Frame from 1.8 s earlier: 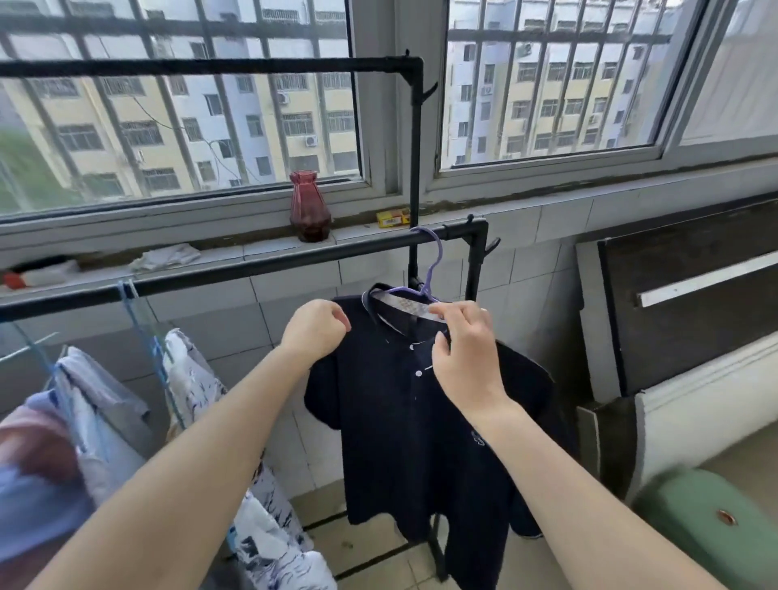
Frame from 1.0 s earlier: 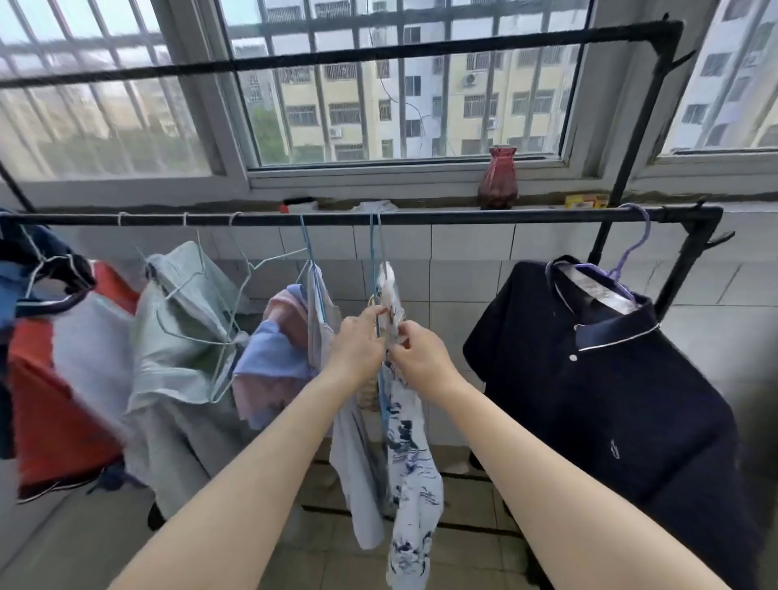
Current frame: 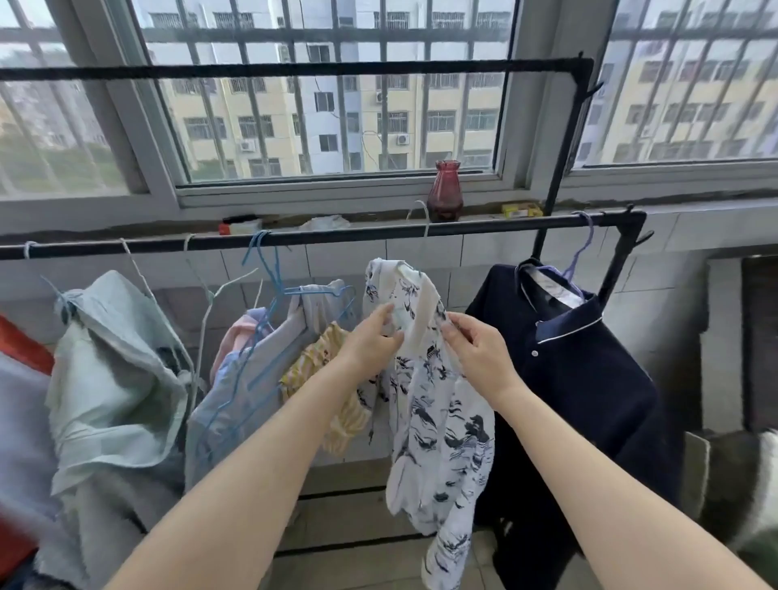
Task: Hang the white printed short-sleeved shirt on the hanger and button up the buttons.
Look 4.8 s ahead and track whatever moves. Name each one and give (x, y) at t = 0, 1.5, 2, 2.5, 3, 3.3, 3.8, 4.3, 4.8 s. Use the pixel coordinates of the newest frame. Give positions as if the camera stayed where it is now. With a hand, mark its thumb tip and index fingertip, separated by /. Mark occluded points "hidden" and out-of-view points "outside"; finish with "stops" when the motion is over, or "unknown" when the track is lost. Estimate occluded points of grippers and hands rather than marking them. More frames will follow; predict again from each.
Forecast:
white printed short-sleeved shirt: (432, 408) (478, 430) (494, 458) (496, 469) (468, 477) (423, 481) (400, 494) (390, 501) (370, 478)
pale green wire hanger: (423, 249) (468, 250) (457, 303) (500, 304) stops
left hand: (406, 333)/(394, 301) (456, 332)/(462, 345) (378, 325)/(401, 285) (454, 367)/(458, 349) (455, 367)/(444, 390) (429, 350)/(430, 375) (368, 375)/(364, 396) (352, 370)/(368, 383) (342, 336)/(360, 347)
right hand: (441, 316)/(435, 328) (486, 401)/(480, 387) (490, 358)/(496, 356) (491, 339)/(480, 333) (482, 357)/(482, 358) (430, 438)/(436, 438) (422, 364)/(439, 393) (418, 365)/(426, 381) (402, 361)/(410, 375)

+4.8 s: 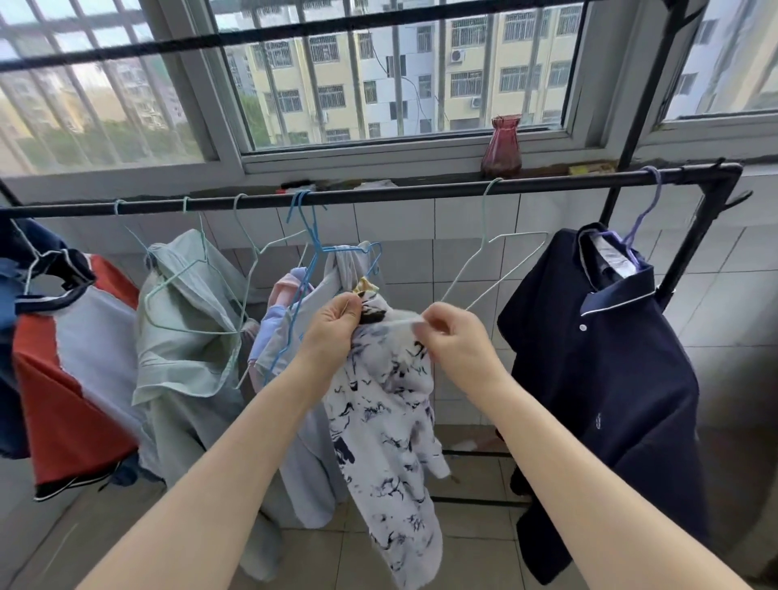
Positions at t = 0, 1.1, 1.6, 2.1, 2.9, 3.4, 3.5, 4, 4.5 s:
white printed short-sleeved shirt: (384, 432) (421, 425) (435, 419) (423, 410) (445, 411) (427, 396) (426, 393) (439, 398) (440, 395)
left hand: (359, 295)/(376, 307) (386, 276)/(392, 286) (405, 297)/(400, 310) (393, 271)/(400, 278) (398, 261)/(408, 269) (397, 224)/(408, 240) (392, 224)/(403, 239) (430, 276)/(414, 281) (393, 249)/(395, 252)
right hand: (416, 323)/(423, 337) (411, 312)/(425, 319) (435, 271)/(431, 281) (415, 281)/(422, 286) (441, 261)/(434, 278) (398, 276)/(422, 284) (409, 266)/(430, 287) (443, 252)/(432, 255) (432, 266)/(436, 260)

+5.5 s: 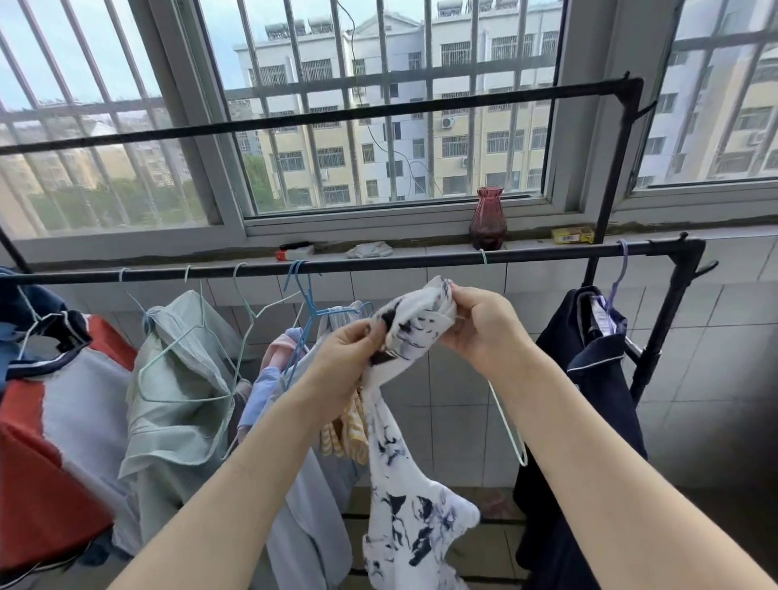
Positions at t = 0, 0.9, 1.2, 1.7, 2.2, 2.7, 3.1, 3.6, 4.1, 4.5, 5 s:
white printed short-sleeved shirt: (399, 456) (370, 463) (371, 464) (373, 461) (395, 454) (423, 472) (436, 448) (402, 453) (387, 457) (412, 471) (409, 462)
left hand: (386, 324)/(399, 333) (370, 299)/(372, 291) (382, 316)/(389, 319) (358, 309)/(366, 310) (348, 289)/(374, 292) (386, 349)/(384, 352) (337, 351)/(337, 333) (384, 358)/(395, 352) (353, 328)/(359, 332) (391, 378)/(386, 392) (365, 330)/(378, 326)
right hand: (441, 288)/(429, 292) (446, 306)/(448, 305) (445, 303)/(437, 294) (479, 294)/(474, 292) (439, 356)/(443, 337) (429, 389)/(436, 397) (444, 334)/(433, 330) (404, 338)/(401, 320) (409, 375)/(409, 385) (389, 321)/(386, 322) (403, 389)/(400, 394)

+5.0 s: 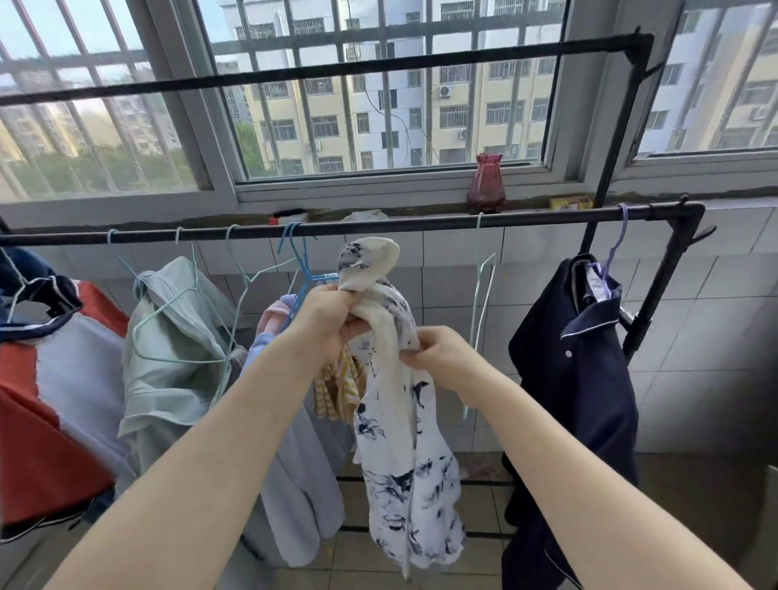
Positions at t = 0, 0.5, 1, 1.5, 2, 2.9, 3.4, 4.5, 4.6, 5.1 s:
white printed short-sleeved shirt: (404, 420) (405, 408) (396, 423) (385, 416) (410, 413) (403, 405) (422, 417) (405, 411) (402, 410) (398, 417)
left hand: (361, 292)/(375, 289) (372, 342)/(377, 343) (365, 271)/(380, 273) (369, 286)/(359, 288) (351, 298)/(367, 305) (329, 309)/(337, 317) (383, 303)/(393, 315) (403, 307)/(404, 321) (382, 290)/(387, 299) (382, 264)/(393, 273)
right hand: (399, 351)/(396, 356) (410, 284)/(413, 302) (392, 314)/(402, 306) (404, 306)/(426, 329) (419, 291)/(438, 305) (438, 278)/(427, 285) (449, 273)/(438, 283) (433, 279)/(426, 287) (437, 281)/(431, 291) (395, 301)/(424, 318)

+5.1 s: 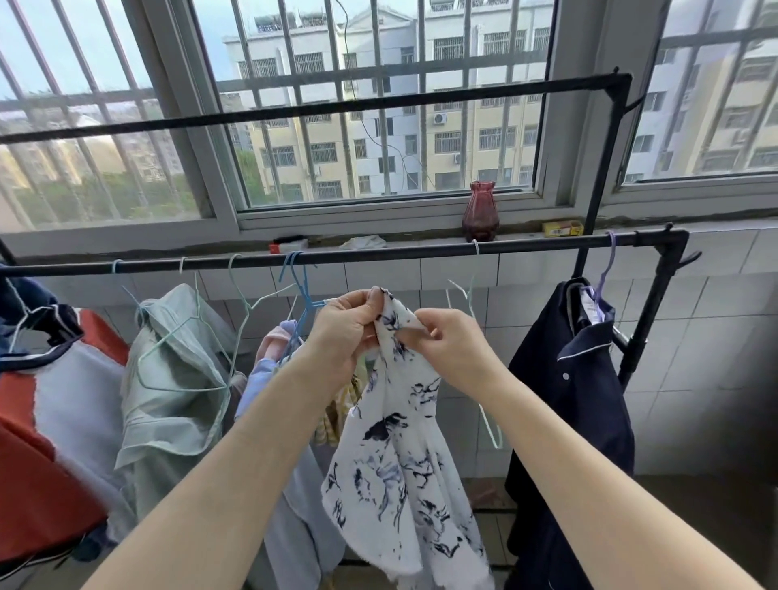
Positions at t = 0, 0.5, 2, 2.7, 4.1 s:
white printed short-sleeved shirt: (399, 444) (397, 432) (405, 432) (397, 428) (369, 428)
left hand: (381, 292)/(392, 301) (403, 301)/(396, 329) (394, 292)/(399, 311) (373, 282)/(383, 297) (379, 305)/(384, 298)
right hand: (395, 327)/(422, 344) (432, 281)/(421, 299) (434, 293)/(415, 305) (416, 315)/(414, 323) (384, 339)/(393, 326)

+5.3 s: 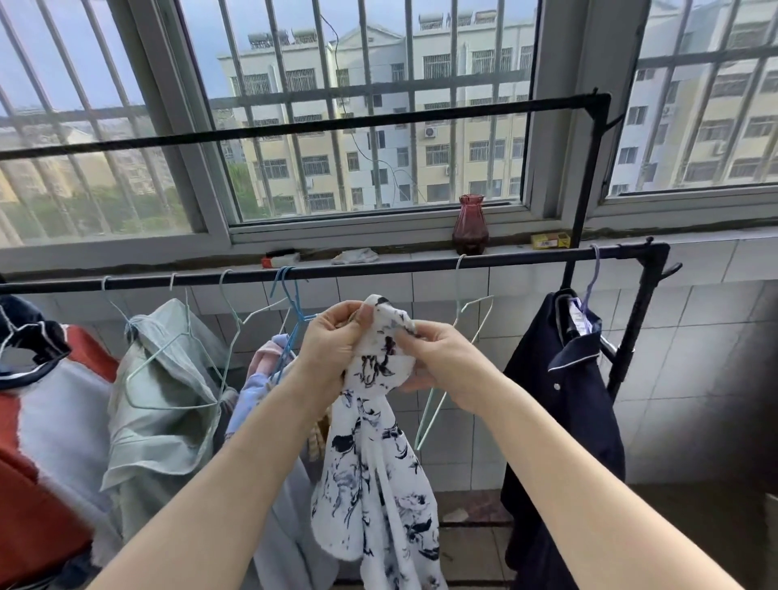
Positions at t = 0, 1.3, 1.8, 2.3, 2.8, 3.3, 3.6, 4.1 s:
white printed short-sleeved shirt: (374, 444) (352, 446) (390, 428) (388, 469) (393, 445) (380, 458) (362, 456) (365, 460)
left hand: (371, 306)/(376, 313) (360, 323)/(369, 312) (356, 382)/(370, 333) (348, 346)/(353, 357) (347, 386)/(375, 346) (351, 381)/(360, 379) (335, 339)/(348, 340) (357, 392)/(352, 393)
right hand: (393, 330)/(383, 336) (434, 309)/(422, 291) (395, 323)/(389, 325) (361, 383)/(364, 324) (404, 324)/(397, 338) (391, 339)/(384, 352) (372, 335)/(390, 315) (403, 324)/(387, 332)

